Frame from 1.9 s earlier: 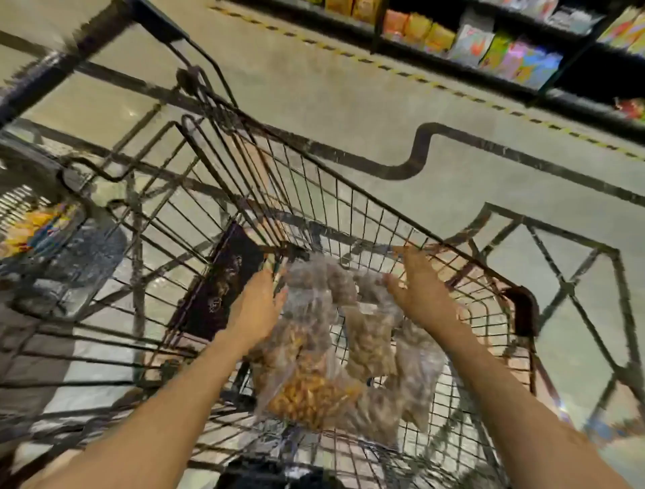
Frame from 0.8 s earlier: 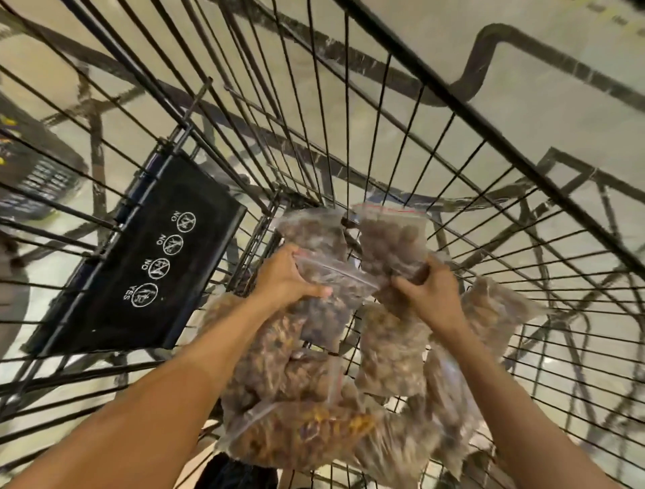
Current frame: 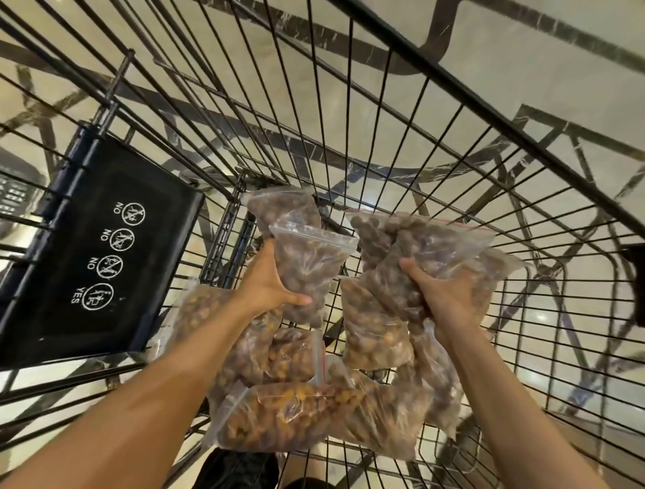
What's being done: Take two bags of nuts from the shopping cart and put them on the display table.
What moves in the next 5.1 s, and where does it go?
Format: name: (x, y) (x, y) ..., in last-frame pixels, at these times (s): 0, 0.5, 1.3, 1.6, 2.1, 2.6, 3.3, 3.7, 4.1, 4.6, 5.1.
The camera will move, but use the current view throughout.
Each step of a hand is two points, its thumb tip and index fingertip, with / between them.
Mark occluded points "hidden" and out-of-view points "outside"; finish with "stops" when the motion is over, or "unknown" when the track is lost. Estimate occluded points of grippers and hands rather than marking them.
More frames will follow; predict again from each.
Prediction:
clear bag of round brown nuts with white zip: (307, 270) (321, 266) (335, 263) (387, 271) hidden hidden hidden hidden hidden hidden hidden
clear bag of round brown nuts with red zip: (425, 264) (436, 303) (451, 305) (526, 319) hidden hidden hidden hidden hidden hidden hidden
left hand: (317, 304)/(286, 242) (341, 286)/(304, 251) (357, 279)/(301, 236) (426, 289)/(335, 237) unknown
right hand: (396, 256)/(410, 270) (412, 306)/(422, 298) (439, 312)/(449, 292) (508, 341)/(501, 304) unknown

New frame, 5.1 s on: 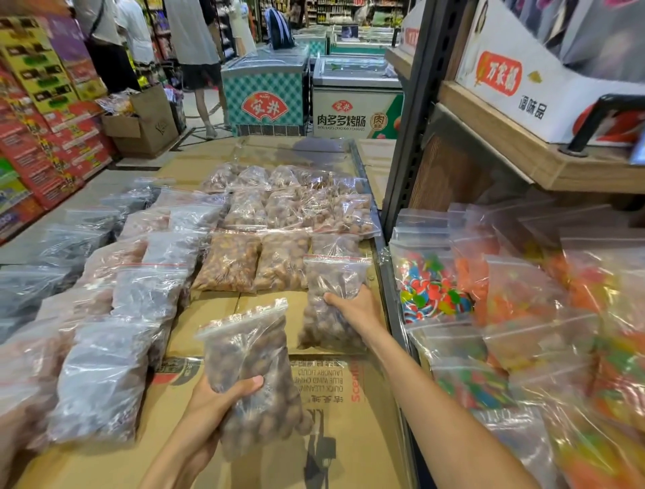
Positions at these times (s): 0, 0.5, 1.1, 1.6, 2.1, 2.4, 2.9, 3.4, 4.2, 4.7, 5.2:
clear bag of round brown nuts with white zip: (252, 377) (265, 376) (343, 353) (341, 361) (347, 370) (347, 373) (337, 402) stops
clear bag of round brown nuts with red zip: (334, 305) (337, 302) (339, 281) stops
left hand: (263, 388)/(252, 347) (277, 389)/(267, 346) (357, 366)/(346, 354) (359, 366)/(320, 343) (353, 370)/(308, 319) (350, 370)/(306, 321) (228, 361)/(219, 328) unknown
right hand: (322, 298)/(340, 289) (355, 301)/(370, 277) (418, 381)/(415, 344) (419, 391)/(406, 348) (418, 398)/(409, 355) (419, 395)/(413, 361) (368, 354)/(360, 318) outside unknown

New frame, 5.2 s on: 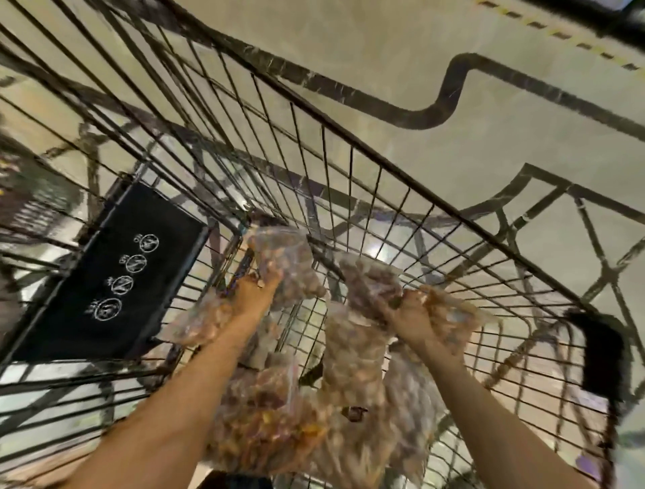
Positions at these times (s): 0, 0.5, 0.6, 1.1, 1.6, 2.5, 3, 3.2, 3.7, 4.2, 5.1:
clear bag of round brown nuts with white zip: (285, 264) (286, 265) (288, 264) (276, 269) (290, 285) (296, 331) hidden hidden hidden hidden hidden
clear bag of round brown nuts with red zip: (371, 286) (368, 283) (368, 282) (357, 280) (356, 278) (476, 453) hidden hidden hidden hidden hidden
left hand: (288, 264)/(266, 282) (307, 265)/(288, 270) (312, 263)/(290, 270) (298, 275)/(267, 263) (304, 295)/(280, 273) (288, 405)/(295, 304) unknown
right hand: (371, 298)/(385, 308) (356, 300)/(386, 302) (355, 300)/(391, 297) (338, 302)/(377, 286) (349, 298)/(376, 282) outside/(484, 389) unknown

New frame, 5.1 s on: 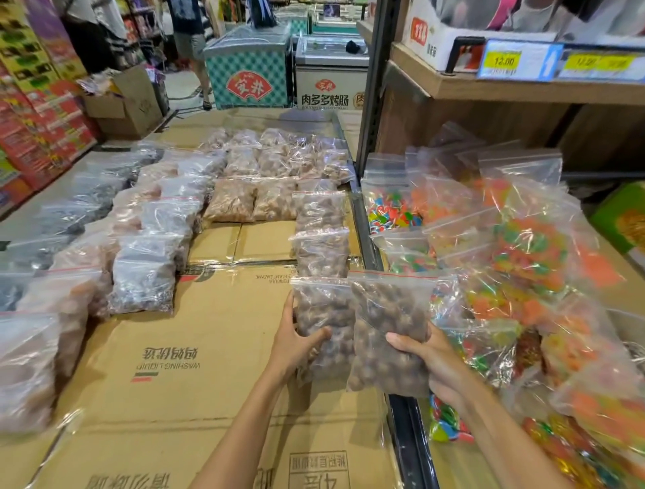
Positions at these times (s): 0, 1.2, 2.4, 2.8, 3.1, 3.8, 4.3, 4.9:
clear bag of round brown nuts with white zip: (324, 328) (328, 322) (326, 312) (326, 312) (326, 312) (326, 312) (326, 312) hidden
clear bag of round brown nuts with red zip: (391, 333) (406, 346) (336, 406) (329, 410) (327, 414) (327, 420) (320, 449) hidden
left hand: (337, 329)/(295, 285) (347, 335)/(291, 290) (282, 375)/(285, 353) (281, 375)/(282, 356) (281, 378)/(283, 358) (264, 387)/(263, 371) outside unknown
right hand: (381, 346)/(387, 318) (398, 367)/(398, 334) (326, 423)/(336, 383) (318, 417)/(331, 387) (317, 417)/(336, 383) (346, 412)/(371, 375) (60, 444)/(70, 405) unknown

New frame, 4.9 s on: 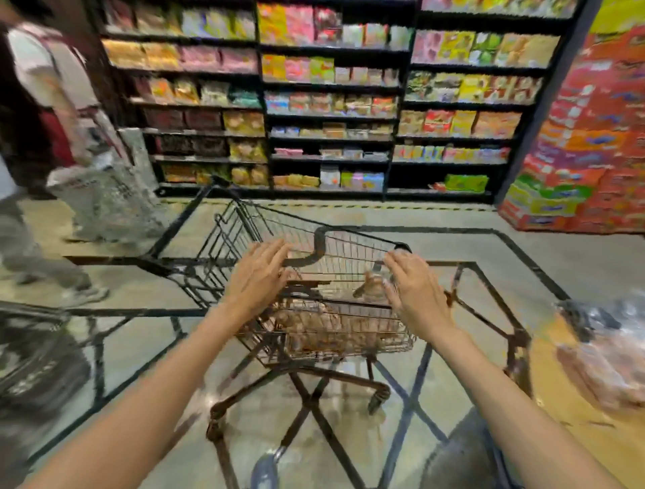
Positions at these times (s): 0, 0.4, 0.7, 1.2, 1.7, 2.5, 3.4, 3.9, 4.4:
clear zip bag of tan nuts: hidden (342, 303) (342, 303) (342, 303) (343, 302) (346, 301) (347, 298) (341, 272) (374, 219)
clear zip bag of oval brown nuts: hidden hidden hidden (368, 277) (368, 277) (372, 282) (368, 280) (373, 262) (420, 221)
left hand: (286, 267)/(282, 248) (257, 245)/(252, 231) (271, 252)/(267, 245) (314, 273)/(310, 280) (351, 299)/(336, 315) (354, 302)/(339, 306) (356, 301)/(342, 298) (345, 270)/(343, 278) (373, 217)/(376, 224)
right hand: (386, 283)/(390, 263) (323, 249)/(325, 241) (337, 252)/(339, 248) (367, 268)/(370, 268) (379, 281)/(387, 283) (369, 286)/(382, 289) (361, 289)/(374, 285) (368, 267)/(374, 263) (417, 225)/(428, 227)

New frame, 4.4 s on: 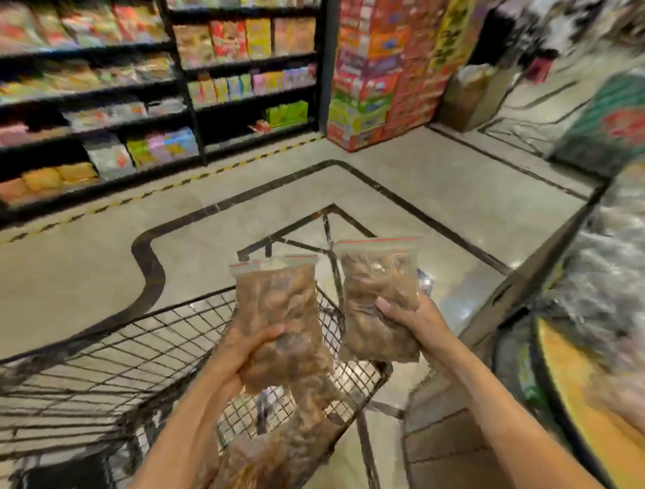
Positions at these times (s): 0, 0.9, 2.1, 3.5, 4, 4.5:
clear zip bag of tan nuts: (281, 323) outside outside outside outside outside
clear zip bag of oval brown nuts: (380, 300) hidden outside outside outside outside
left hand: (289, 343)/(278, 306) outside outside outside outside outside

